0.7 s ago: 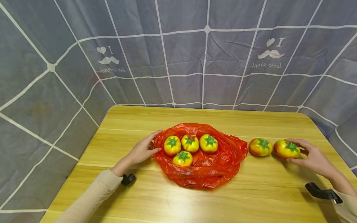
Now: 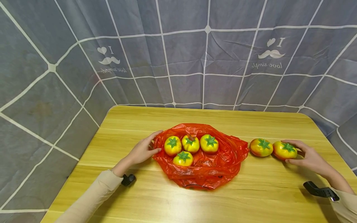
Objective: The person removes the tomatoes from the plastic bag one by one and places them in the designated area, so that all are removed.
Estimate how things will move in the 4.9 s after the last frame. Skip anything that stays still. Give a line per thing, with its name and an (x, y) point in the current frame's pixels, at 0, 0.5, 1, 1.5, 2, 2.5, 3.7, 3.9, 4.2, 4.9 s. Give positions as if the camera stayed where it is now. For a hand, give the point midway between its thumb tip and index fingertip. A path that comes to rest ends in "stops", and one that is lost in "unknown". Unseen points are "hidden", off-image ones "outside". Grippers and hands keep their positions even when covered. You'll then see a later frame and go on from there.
right hand: (282, 151) (282, 150) (284, 150) (288, 148) (288, 147) (286, 146) (258, 145) (251, 144) (242, 141) (223, 145)

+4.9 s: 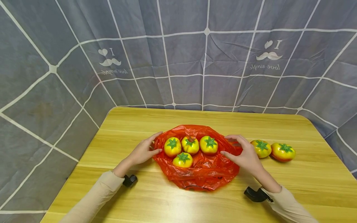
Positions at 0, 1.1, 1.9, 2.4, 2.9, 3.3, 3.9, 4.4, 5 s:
right hand: (223, 146) (214, 146) (211, 146) (210, 146) (208, 145) (208, 145) (208, 146) (209, 146) (211, 146)

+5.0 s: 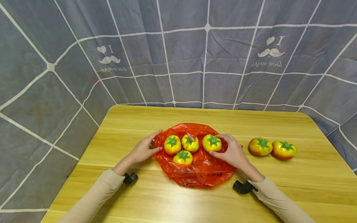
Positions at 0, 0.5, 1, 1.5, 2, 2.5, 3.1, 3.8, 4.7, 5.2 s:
yellow-red tomato: (212, 143) (216, 144) (221, 145) (228, 143) (237, 141) (247, 140) (261, 140) (275, 141) (299, 145) (309, 146)
right hand: (211, 145) (215, 145) (221, 146) (228, 145) (237, 144) (248, 143) (262, 142) (277, 144) (304, 146) (314, 146)

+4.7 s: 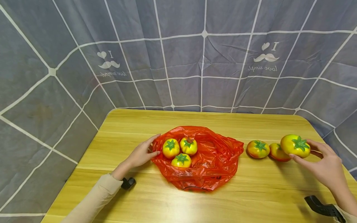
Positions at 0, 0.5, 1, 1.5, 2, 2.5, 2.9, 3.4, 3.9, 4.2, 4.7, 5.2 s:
yellow-red tomato: (295, 146) (305, 147) (309, 150) (310, 153) (307, 154) stops
right hand: (300, 148) (310, 148) (312, 150) (314, 152) (308, 156) (307, 157) (308, 157) (307, 155) (310, 154) (310, 153) (315, 151) (315, 146)

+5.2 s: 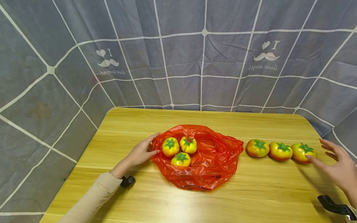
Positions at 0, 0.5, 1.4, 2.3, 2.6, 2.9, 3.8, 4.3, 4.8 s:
right hand: (314, 145) (301, 143) (270, 138) (237, 140) (226, 141) (220, 142) (199, 142) (194, 145) (191, 145)

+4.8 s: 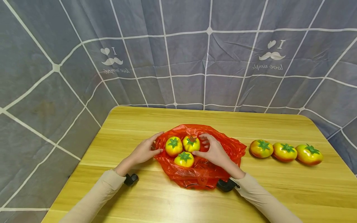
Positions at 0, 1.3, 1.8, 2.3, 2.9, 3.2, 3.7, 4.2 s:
yellow-red tomato: (191, 144) (192, 145) (194, 146) (198, 147) (205, 143) (210, 142) (224, 141) (240, 144)
right hand: (194, 145) (192, 146) (194, 147) (199, 148) (207, 145) (212, 144) (226, 143) (242, 146)

